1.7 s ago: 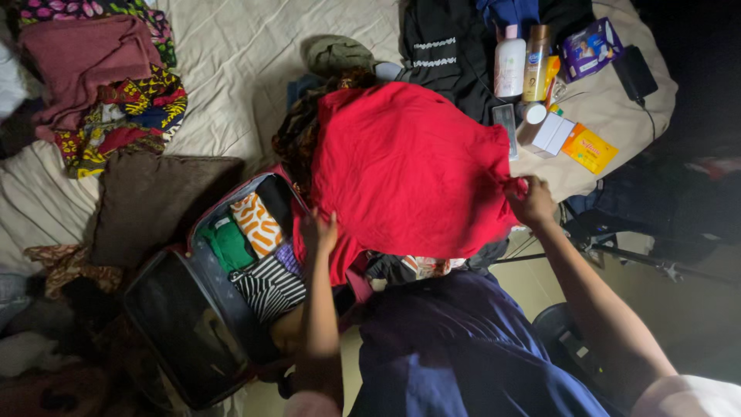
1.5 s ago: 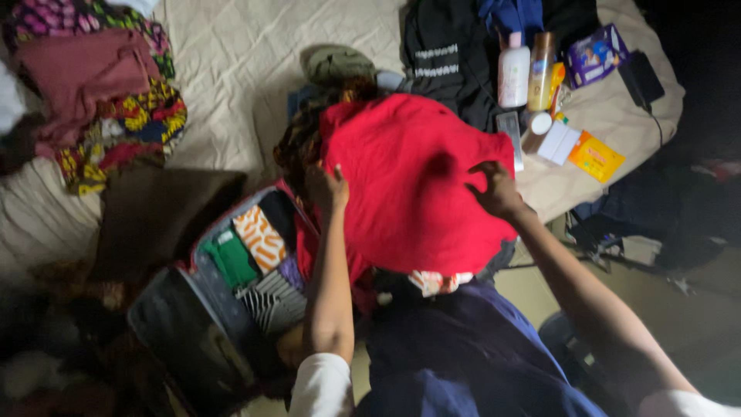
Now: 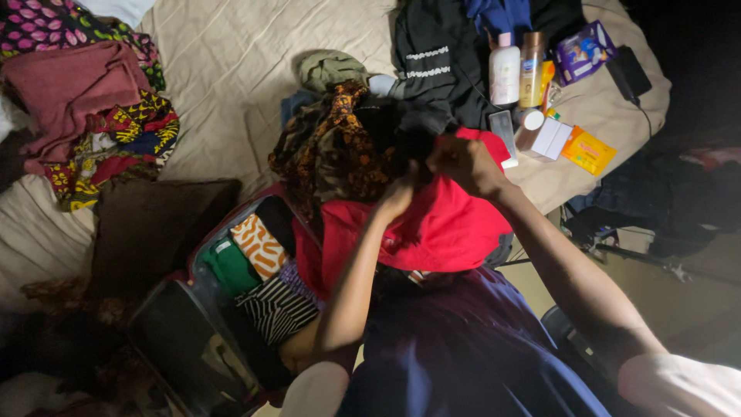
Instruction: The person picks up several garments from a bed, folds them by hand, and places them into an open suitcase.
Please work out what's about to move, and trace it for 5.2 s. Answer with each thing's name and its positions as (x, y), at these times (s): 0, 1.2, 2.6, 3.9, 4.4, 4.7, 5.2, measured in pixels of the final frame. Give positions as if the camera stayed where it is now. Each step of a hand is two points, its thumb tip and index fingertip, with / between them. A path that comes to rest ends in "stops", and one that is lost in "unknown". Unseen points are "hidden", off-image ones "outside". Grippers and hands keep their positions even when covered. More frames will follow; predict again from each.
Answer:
red long-sleeved shirt: (428, 222) (410, 192) (431, 206) (339, 146) (383, 183) (364, 177) (340, 174)
left hand: (413, 168)/(419, 169) (337, 109)/(301, 77) (379, 271)/(379, 256) (288, 280)/(289, 263) (335, 293)/(330, 286) (286, 230)/(273, 216) (295, 246)/(281, 247)
right hand: (438, 166)/(437, 162) (472, 150)/(474, 140) (424, 280)/(431, 250) (546, 120)/(531, 109) (528, 201)/(514, 192) (492, 133)/(494, 135) (387, 219)/(381, 210)

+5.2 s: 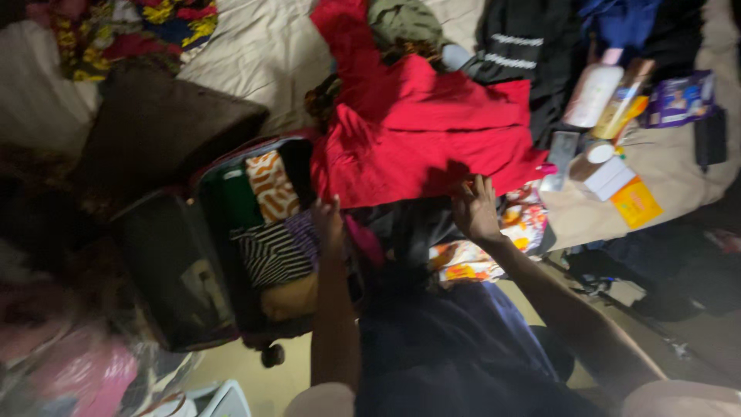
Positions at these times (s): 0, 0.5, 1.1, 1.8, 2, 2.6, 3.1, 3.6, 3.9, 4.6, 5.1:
red long-sleeved shirt: (423, 137) (418, 131) (416, 134) (446, 125) (464, 122) (490, 148) (517, 159) (519, 157) (498, 148) (461, 140) (448, 139)
left hand: (343, 194)/(328, 190) (325, 186)/(325, 189) (318, 187)/(310, 197) (327, 193)/(330, 188) (318, 164)/(319, 162) (383, 216)/(383, 210) (392, 196)/(390, 188) (543, 199)/(534, 165) (419, 159)/(390, 152) (365, 124)/(359, 145) (259, 100)/(260, 86)
right hand: (458, 200)/(456, 189) (438, 176)/(422, 189) (489, 163)/(481, 165) (573, 156)/(554, 153) (598, 163)/(582, 159) (595, 207)/(580, 205) (629, 227)/(618, 219) (627, 232)/(611, 233) (583, 193)/(607, 183) (378, 151)/(387, 143) (385, 161)/(386, 156)

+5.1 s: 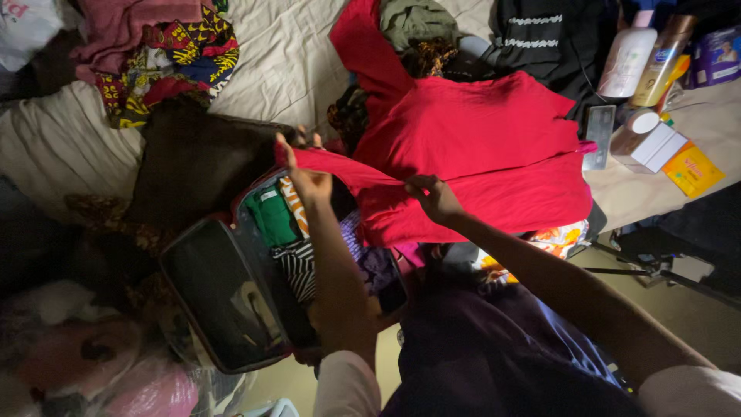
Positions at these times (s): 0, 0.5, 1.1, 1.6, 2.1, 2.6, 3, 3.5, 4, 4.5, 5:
red long-sleeved shirt: (469, 156) (495, 183) (517, 186) (534, 174) (612, 226) (538, 205) (517, 212) (469, 192) (485, 158) (506, 156) (513, 152)
left hand: (282, 149)/(280, 135) (379, 187)/(365, 176) (421, 183)/(413, 183) (437, 186)/(412, 150) (618, 189)/(581, 150) (498, 146)/(478, 118) (486, 131)/(463, 109) (589, 181)/(631, 125) (444, 213)/(426, 198) (478, 221)/(468, 211) (491, 197)/(471, 190)
right hand: (409, 186)/(409, 181) (404, 214)/(387, 167) (493, 156)/(487, 166) (550, 136)/(541, 141) (588, 188)/(598, 175) (587, 162)/(583, 167) (588, 129)/(591, 126) (662, 119)/(654, 95) (676, 153)/(689, 136) (682, 168)/(668, 162) (672, 175)/(680, 173)

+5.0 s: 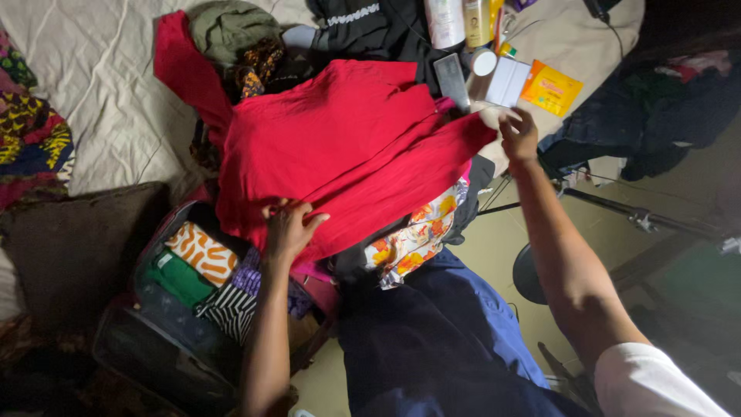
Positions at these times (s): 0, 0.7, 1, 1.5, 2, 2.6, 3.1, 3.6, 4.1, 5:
red long-sleeved shirt: (342, 156) (329, 145) (332, 150) (322, 166) (346, 194) (340, 199) (345, 197) (364, 195) (319, 219) (362, 210)
left hand: (330, 216)/(313, 213) (289, 87)/(271, 73) (270, 77)/(261, 79) (240, 155)/(223, 140) (315, 252)/(316, 238) (386, 208)/(370, 175) (397, 196)/(379, 161) (318, 181)/(282, 177) (183, 207)/(182, 202) (288, 281)/(276, 255)
right hand: (501, 116)/(512, 108) (357, 65)/(351, 36) (373, 56)/(374, 47) (403, 69)/(398, 61) (455, 157)/(455, 150) (397, 165)/(405, 143) (435, 117)/(440, 124) (422, 131)/(431, 108) (233, 181)/(238, 183) (489, 129)/(473, 115)

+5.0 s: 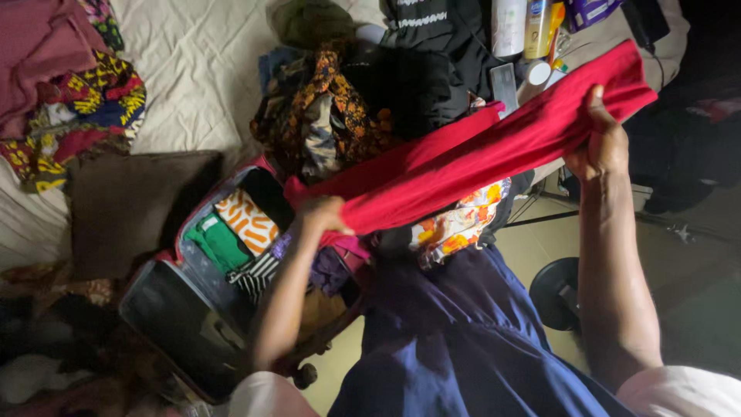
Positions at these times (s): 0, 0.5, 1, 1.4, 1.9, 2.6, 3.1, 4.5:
red long-sleeved shirt: (446, 168) (406, 180) (378, 179) (377, 174) (401, 181) (442, 157) (399, 173) (411, 164)
left hand: (350, 236)/(339, 211) (306, 223)/(297, 213) (281, 224)/(269, 201) (261, 191)/(261, 195) (428, 166)/(409, 146) (490, 163)/(496, 126) (401, 143)/(431, 140) (485, 151)/(458, 126)
right hand: (598, 92)/(581, 80) (452, 160)/(459, 139) (305, 198)/(295, 175) (313, 215)/(300, 186) (493, 163)/(509, 176) (534, 121)/(524, 118) (459, 205)/(435, 159) (492, 132)/(504, 118)

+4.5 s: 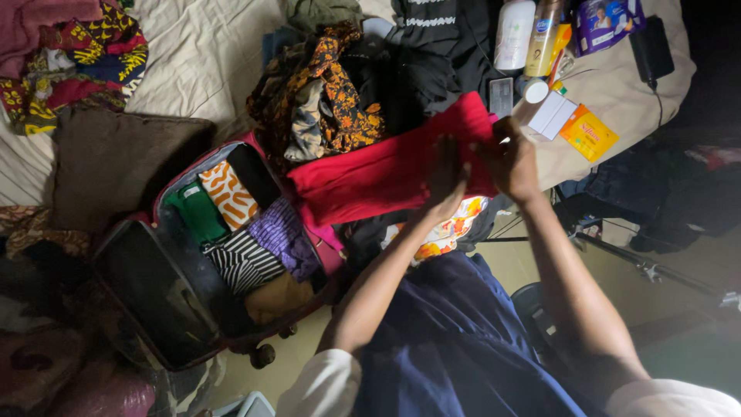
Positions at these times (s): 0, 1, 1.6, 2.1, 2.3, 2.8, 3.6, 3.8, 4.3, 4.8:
red long-sleeved shirt: (394, 168) (363, 179) (374, 178) (345, 195) (338, 198) (287, 257) (227, 339) (235, 334) (225, 329) (237, 317)
left hand: (469, 166)/(447, 137) (391, 179)/(365, 156) (371, 161)/(392, 153) (330, 195)/(314, 197) (316, 197)/(299, 201) (250, 270)/(258, 255) (201, 346)/(179, 337) (229, 336)/(228, 333) (230, 335)/(223, 329) (246, 287)/(231, 271)
right hand: (477, 148)/(490, 135) (417, 163)/(423, 164) (394, 188)/(405, 157) (360, 197)/(378, 180) (350, 204)/(366, 188) (291, 272)/(286, 250) (227, 334)/(234, 324) (224, 338)/(232, 318) (220, 349)/(219, 330) (228, 307)/(232, 298)

